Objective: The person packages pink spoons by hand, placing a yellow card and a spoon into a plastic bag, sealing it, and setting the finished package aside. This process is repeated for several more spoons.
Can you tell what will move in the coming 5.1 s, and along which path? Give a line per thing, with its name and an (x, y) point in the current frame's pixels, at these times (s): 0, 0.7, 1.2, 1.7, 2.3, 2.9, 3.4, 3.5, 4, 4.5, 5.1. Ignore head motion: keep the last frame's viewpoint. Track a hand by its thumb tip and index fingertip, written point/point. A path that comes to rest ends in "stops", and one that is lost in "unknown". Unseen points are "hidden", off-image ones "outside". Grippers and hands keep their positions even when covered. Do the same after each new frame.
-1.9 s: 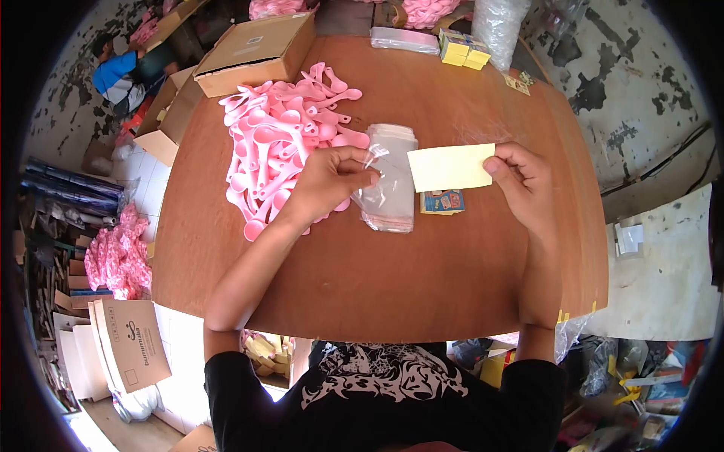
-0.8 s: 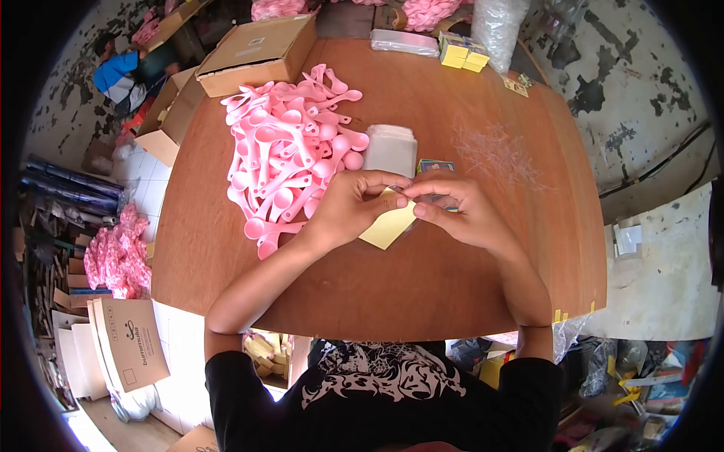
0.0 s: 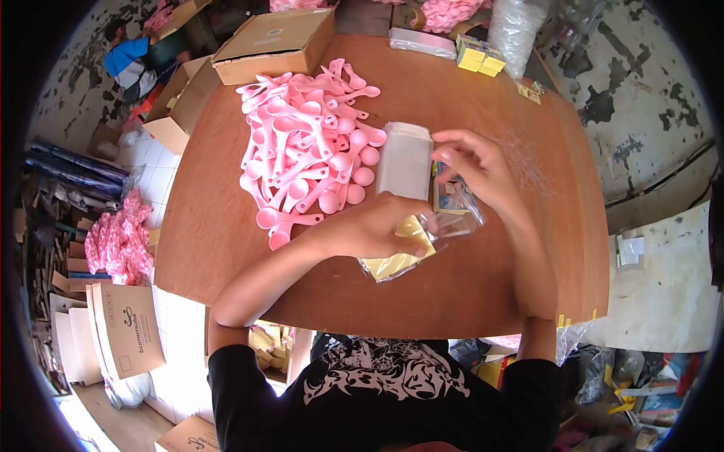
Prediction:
yellow card: (397, 251) (395, 269) (384, 232) (385, 219) (402, 215) (411, 251) (398, 259) (392, 259) (416, 232) (410, 220) (409, 224)
clear plastic bag: (419, 240) (423, 256) (400, 221) (398, 208) (413, 199) (424, 227) (416, 239) (412, 240) (427, 202) (416, 196) (411, 211)
pink plastic spoon: hidden (320, 132) (456, 118) (459, 154) (431, 181) (424, 218) (420, 234) (418, 236) (423, 204) (416, 194) (413, 192)
left hand: (425, 246)/(432, 222) (422, 275)/(435, 248) (413, 233)/(418, 210) (413, 216)/(418, 189) (421, 209)/(421, 160) (426, 203)/(438, 181) (424, 213)/(433, 193) (418, 216)/(432, 193) (420, 182)/(427, 160) (410, 173)/(410, 170) (403, 174)/(408, 171)
right hand: (444, 149)/(435, 142) (329, 132)/(344, 133) (483, 104)/(473, 106) (490, 121)/(474, 132) (448, 151)/(439, 161) (451, 170)/(440, 171) (438, 187)/(440, 183) (440, 190)/(443, 189) (544, 133)/(539, 134) (449, 185)/(442, 173) (439, 182)/(431, 178)

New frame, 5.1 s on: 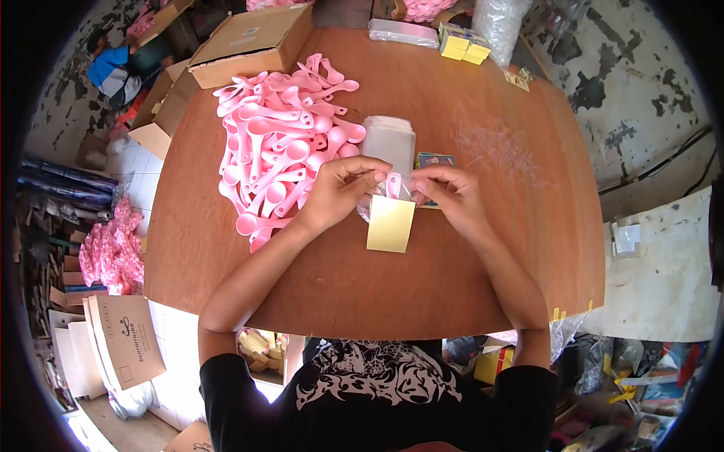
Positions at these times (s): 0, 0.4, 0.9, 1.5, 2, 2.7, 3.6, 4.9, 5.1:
yellow card: (390, 224) (388, 222) (385, 221) (200, 358) hidden hidden hidden hidden hidden
clear plastic bag: (391, 210) (389, 210) (387, 209) (197, 358) hidden hidden hidden hidden hidden
clear plastic bag: hidden hidden hidden (387, 171) (387, 171) (387, 175) (388, 176) (385, 152) (386, 154)
left hand: (381, 171)/(387, 167) (372, 177)/(385, 175) (384, 194)/(386, 173) (173, 347)/(163, 345) (294, 242)/(294, 221) (363, 206)/(382, 193) (376, 197)/(378, 190) (371, 139)/(368, 123) (373, 143)/(369, 126)
right hand: (420, 178)/(412, 175) (420, 184)/(409, 184) (412, 194)/(411, 179) (431, 171)/(425, 160) (398, 202)/(402, 203) (396, 195)/(401, 196) (392, 203)/(402, 198) (455, 207)/(453, 191) (450, 208)/(445, 185)

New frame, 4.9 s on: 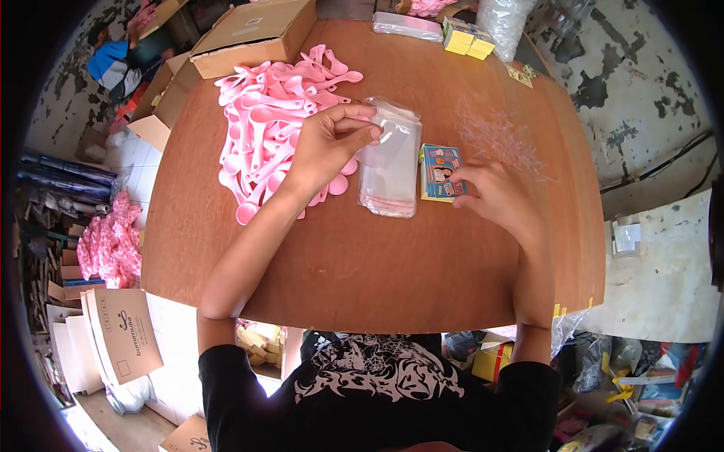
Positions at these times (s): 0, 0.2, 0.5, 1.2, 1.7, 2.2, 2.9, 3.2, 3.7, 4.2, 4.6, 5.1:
yellow card: (440, 172) (440, 172) (457, 165) (439, 173) (398, 199) (381, 219) (366, 267) (360, 272) (367, 238) (369, 228) (385, 219) (383, 227)
clear plastic bag: (390, 141) (391, 143) (391, 144) (393, 190) (383, 210) (395, 210) (391, 249) (391, 256) (380, 217) (386, 205) (393, 198) (397, 204)
pink plastic spoon: hidden hidden hidden (283, 156) (283, 156) (283, 156) (283, 156) (276, 154) (439, 101) (435, 126) (405, 153) (409, 180)
left hand: (377, 128)/(374, 111) (379, 132)/(375, 115) (378, 133)/(375, 116) (411, 188)/(418, 168) (417, 185)/(420, 166) (418, 177)/(423, 173) (403, 257)/(415, 239) (390, 274)/(408, 255) (400, 228)/(410, 205) (402, 213)/(405, 186) (399, 153)/(407, 170) (405, 163)/(409, 148)
right hand: (460, 198)/(458, 183) (454, 200)/(450, 177) (468, 173)/(468, 161) (468, 155)/(466, 149) (432, 187)/(424, 177) (419, 205)/(410, 194) (357, 147)/(344, 133) (286, 157)/(278, 156) (443, 97)/(468, 58) (443, 116)/(463, 80) (415, 140)/(421, 109) (426, 145)/(422, 137)

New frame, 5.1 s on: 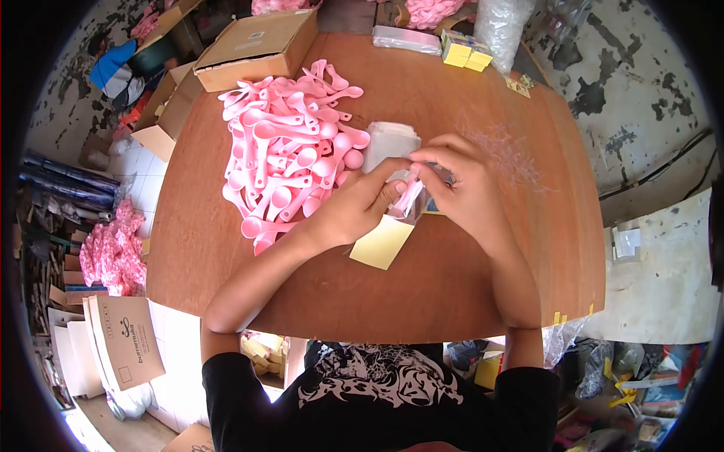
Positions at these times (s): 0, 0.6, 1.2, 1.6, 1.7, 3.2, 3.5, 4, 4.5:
yellow card: (382, 242) (383, 238) (384, 223) (404, 220) hidden (404, 229) (403, 230) (371, 224) (195, 373)
clear plastic bag: (396, 219) (409, 220) (403, 188) (415, 196) (417, 185) (407, 219) (406, 220) (377, 213) (193, 371)
pink plastic spoon: (407, 197) (414, 221) (413, 183) (429, 188) (419, 188) (417, 197) (416, 199) (391, 192) hidden
left hand: (403, 180)/(408, 165) (399, 207)/(416, 193) (389, 160)/(403, 139) (408, 189)/(405, 132) (409, 205)/(388, 111) (388, 186)/(400, 185) (385, 188)/(399, 186) (365, 217)/(362, 179) (164, 350)/(132, 347)
right hand: (423, 162)/(419, 155) (439, 183)/(436, 185) (510, 137)/(510, 131) (433, 153)/(432, 145) (418, 163)/(417, 154) (437, 194)/(428, 191) (435, 195)/(426, 192) (422, 222)/(425, 187) (408, 202)/(406, 195)

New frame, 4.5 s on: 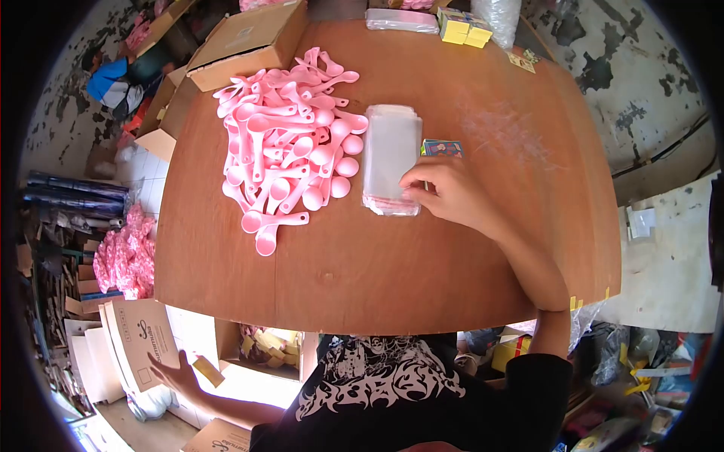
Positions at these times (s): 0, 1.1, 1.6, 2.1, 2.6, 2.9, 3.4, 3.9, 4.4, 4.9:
yellow card: hidden hidden (443, 169) (455, 139) (433, 148) (412, 170) (393, 195) (334, 194) (282, 166) (296, 173)
clear plastic bag: (391, 159) (394, 171) (393, 126) (384, 142) (386, 174) (386, 192) (395, 192) (351, 161) (292, 126) (306, 133)
pink plastic spoon: hidden hidden hidden hidden hidden hidden hidden hidden (308, 193) (373, 240)
left hand: (176, 350)/(145, 349) (392, 177)/(392, 153) (387, 115)/(383, 104) (373, 119)/(366, 97) (402, 171)/(407, 125) (408, 173)/(410, 128) (409, 161)/(415, 137) (363, 149)/(367, 107) (299, 111)/(294, 71) (318, 119)/(317, 79)
right hand: (409, 186)/(406, 179) (413, 176)/(410, 174) (457, 195)/(454, 175) (483, 133)/(485, 129) (463, 123)/(459, 121) (430, 145)/(431, 138) (420, 179)/(415, 167) (408, 148)/(403, 128) (314, 206)/(312, 190) (388, 266)/(390, 249)

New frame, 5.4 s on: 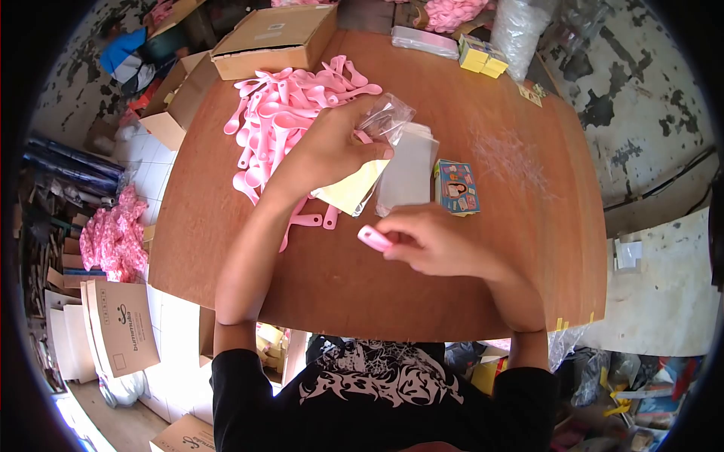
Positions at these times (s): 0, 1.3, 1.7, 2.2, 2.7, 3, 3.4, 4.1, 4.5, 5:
yellow card: (353, 185) (390, 204) (402, 205) (437, 142) (409, 223) (417, 224) (425, 224) (416, 186) (431, 197) (432, 206)
clear plastic bag: (368, 156) (410, 183) (416, 179) (457, 135) (426, 202) (437, 205) (447, 204) (423, 164) (436, 183) (436, 192)
pink plastic spoon: (381, 241) (477, 130) (437, 152) (463, 145) (428, 192) (432, 205) (437, 210) (425, 164) (439, 171) (442, 167)
left hand: (390, 151)/(390, 111) (425, 194)/(432, 140) (429, 191)/(433, 133) (440, 160)/(419, 83) (437, 163)/(446, 150) (438, 180)/(449, 156) (439, 192)/(458, 168) (420, 137)/(425, 135) (431, 146)/(435, 141) (429, 148)/(435, 139)
right hand: (387, 250)/(388, 238) (484, 121)/(513, 96) (447, 141)/(459, 118) (475, 119)/(469, 112) (460, 155)/(456, 142) (462, 160)/(467, 155) (475, 167)/(476, 160) (505, 137)/(508, 118) (458, 161)/(451, 152) (467, 159)/(459, 151)

